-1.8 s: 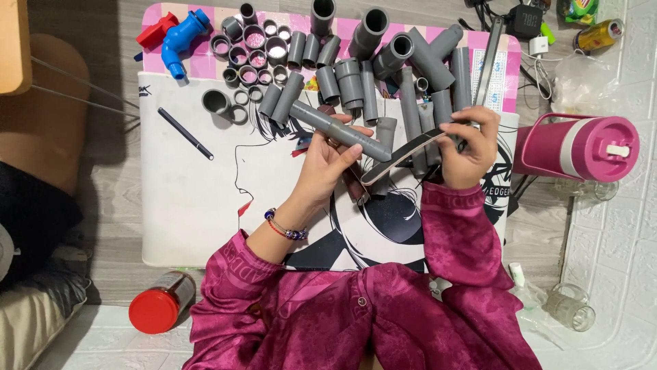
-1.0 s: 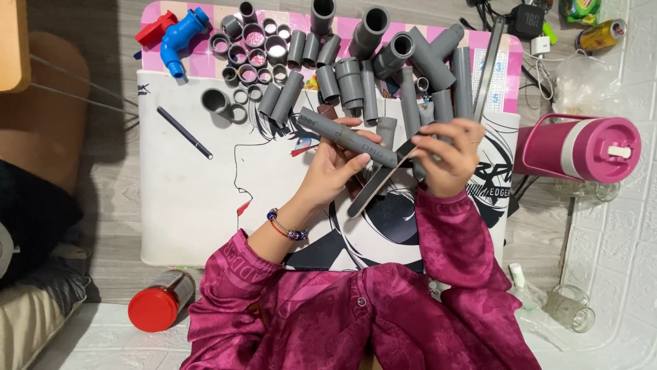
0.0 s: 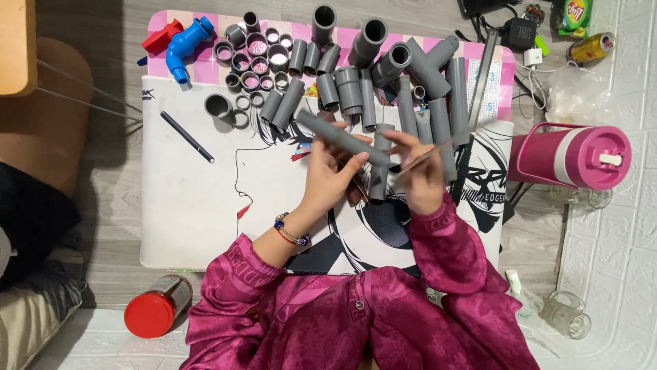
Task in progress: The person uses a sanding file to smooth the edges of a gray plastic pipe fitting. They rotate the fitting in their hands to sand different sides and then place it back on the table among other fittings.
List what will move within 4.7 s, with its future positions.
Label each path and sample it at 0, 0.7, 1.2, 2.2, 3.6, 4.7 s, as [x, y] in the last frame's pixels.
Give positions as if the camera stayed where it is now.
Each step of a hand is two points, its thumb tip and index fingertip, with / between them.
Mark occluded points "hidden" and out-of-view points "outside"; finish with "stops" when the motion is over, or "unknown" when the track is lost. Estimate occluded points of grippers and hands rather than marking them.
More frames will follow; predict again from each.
gray plastic pipe with a tapered end: [344, 139] [327, 150] [329, 151] [352, 165] [346, 161] [320, 133]
long black sanding file: [431, 153] [414, 162] [418, 162] [432, 137] [423, 135] [422, 126]
left hand: [366, 157]/[344, 120] [357, 148]/[325, 141] [360, 149]/[329, 142] [374, 158]/[366, 152] [371, 154]/[361, 145] [349, 132]/[346, 122]
right hand: [425, 160]/[409, 163] [397, 178]/[385, 181] [397, 182]/[385, 185] [415, 166]/[398, 174] [413, 163]/[396, 174] [418, 155]/[403, 168]

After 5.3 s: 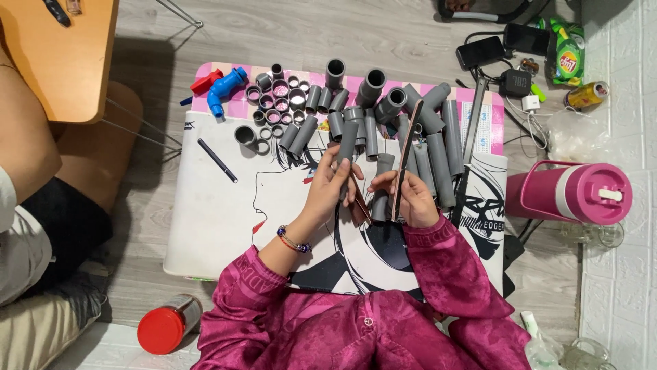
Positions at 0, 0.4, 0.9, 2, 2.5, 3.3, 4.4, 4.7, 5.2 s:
gray plastic pipe with a tapered end: [347, 152] [356, 162] [363, 171] [375, 149] [362, 163] [360, 153] [357, 152] [351, 152] [349, 151]
long black sanding file: [406, 158] [421, 152] [427, 148] [428, 146] [422, 145] [418, 147] [416, 148] [412, 150] [408, 151]
left hand: [341, 158]/[347, 145] [354, 170]/[359, 154] [361, 178]/[366, 166] [366, 180]/[379, 173] [385, 202]/[370, 168] [360, 191]/[364, 181] [360, 195]/[365, 179] [361, 192]/[364, 178] [362, 189]/[363, 180]
right hand: [406, 180]/[395, 192] [415, 174]/[405, 177] [418, 169]/[414, 164] [416, 172]/[411, 164] [413, 171]/[408, 164] [409, 173]/[404, 168] [406, 174]/[401, 168] [404, 175]/[399, 169] [401, 177]/[397, 170]

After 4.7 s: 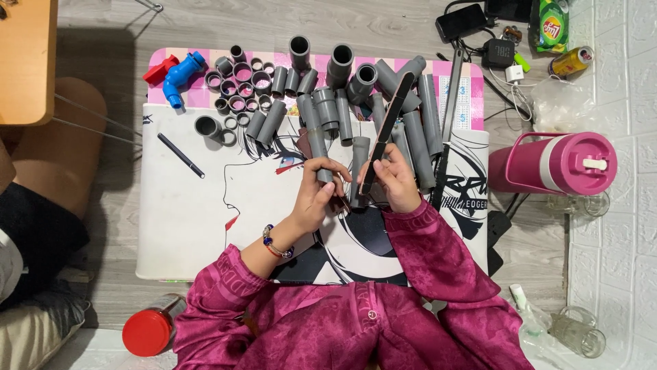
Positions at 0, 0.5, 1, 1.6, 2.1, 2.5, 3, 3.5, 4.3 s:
gray plastic pipe with a tapered end: [316, 140] [314, 139] [307, 139] [299, 136] [300, 136] [305, 131] [298, 137] [304, 139] [294, 132]
left hand: [330, 182]/[333, 166] [330, 178]/[332, 169] [323, 177]/[324, 163] [336, 174]/[326, 168] [335, 175]/[329, 171] [315, 173]/[327, 175] [330, 172]/[324, 170] [312, 178]/[321, 170] [339, 175]/[328, 177]

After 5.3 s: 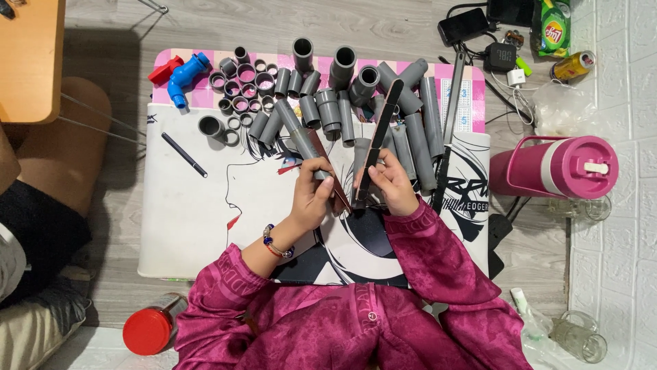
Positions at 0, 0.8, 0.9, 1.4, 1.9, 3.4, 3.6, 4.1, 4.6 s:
gray plastic pipe with a tapered end: [301, 140] [295, 127] [300, 126] [303, 141] [308, 159] [303, 156] stops
long black sanding file: [378, 138] [393, 206] [390, 214] [345, 209] [367, 156] [343, 183] [331, 188] [345, 181] [329, 189]
left hand: [328, 176]/[329, 170] [316, 159]/[278, 128] [316, 158]/[292, 130] [326, 164]/[323, 134] [331, 176]/[325, 157] [328, 173]/[319, 156] stops
right hand: [372, 166]/[369, 160] [375, 184]/[368, 180] [373, 187]/[369, 184] [357, 188]/[351, 181] [358, 158]/[362, 152] [351, 168]/[360, 159] [344, 172]/[352, 164] [352, 164]/[361, 155] [347, 165]/[352, 163]

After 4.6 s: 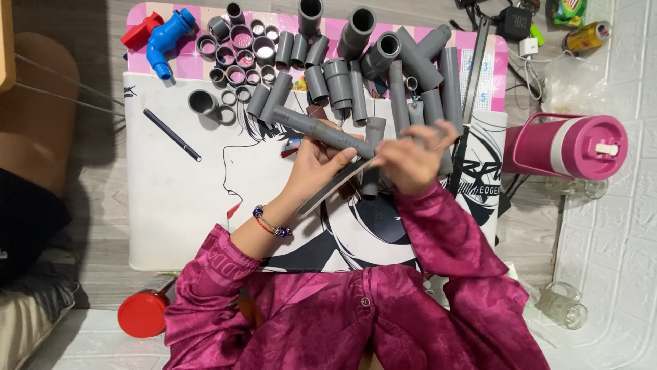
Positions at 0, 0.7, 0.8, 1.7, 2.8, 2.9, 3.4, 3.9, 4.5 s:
gray plastic pipe with a tapered end: [323, 133] [336, 134] [333, 131] [331, 131] [339, 135] stops
long black sanding file: [354, 172] [373, 172] [358, 178] [374, 182] [392, 170] [375, 181] [405, 150] [373, 179] [393, 162]
left hand: [350, 150]/[337, 131] [358, 163]/[356, 143] [356, 160]/[354, 140] [348, 155]/[351, 139] [359, 166]/[358, 147] stops
right hand: [378, 146]/[381, 142] [384, 159]/[386, 146] [375, 167]/[377, 157] [388, 169]/[385, 162] [384, 164]/[397, 153] [376, 176]/[384, 160] [393, 156]/[396, 141] [370, 172]/[376, 164] [386, 168]/[390, 153]

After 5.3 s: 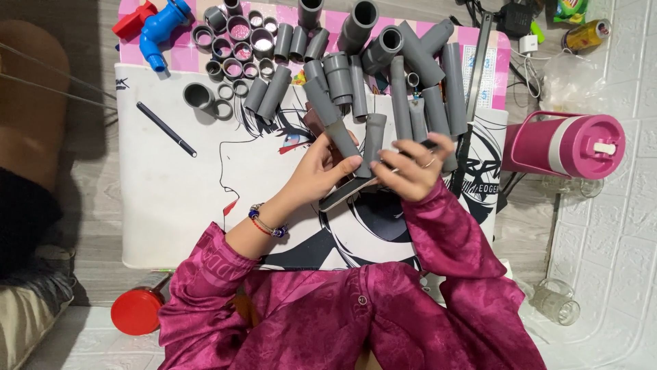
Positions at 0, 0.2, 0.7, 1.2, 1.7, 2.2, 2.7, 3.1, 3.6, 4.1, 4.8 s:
long black sanding file: [374, 176] [403, 151] [376, 174] [399, 150] [389, 165] [382, 170] [399, 156] [384, 169] [386, 163] [386, 159] [392, 155]
right hand: [371, 177]/[378, 162] [391, 162]/[395, 143] [373, 175]/[376, 157] [388, 160]/[395, 140] [381, 168]/[385, 150] [374, 175]/[377, 159] [383, 167]/[390, 146] [373, 174]/[380, 155] [376, 170]/[382, 156] [377, 169]/[382, 147] [380, 167]/[389, 147]

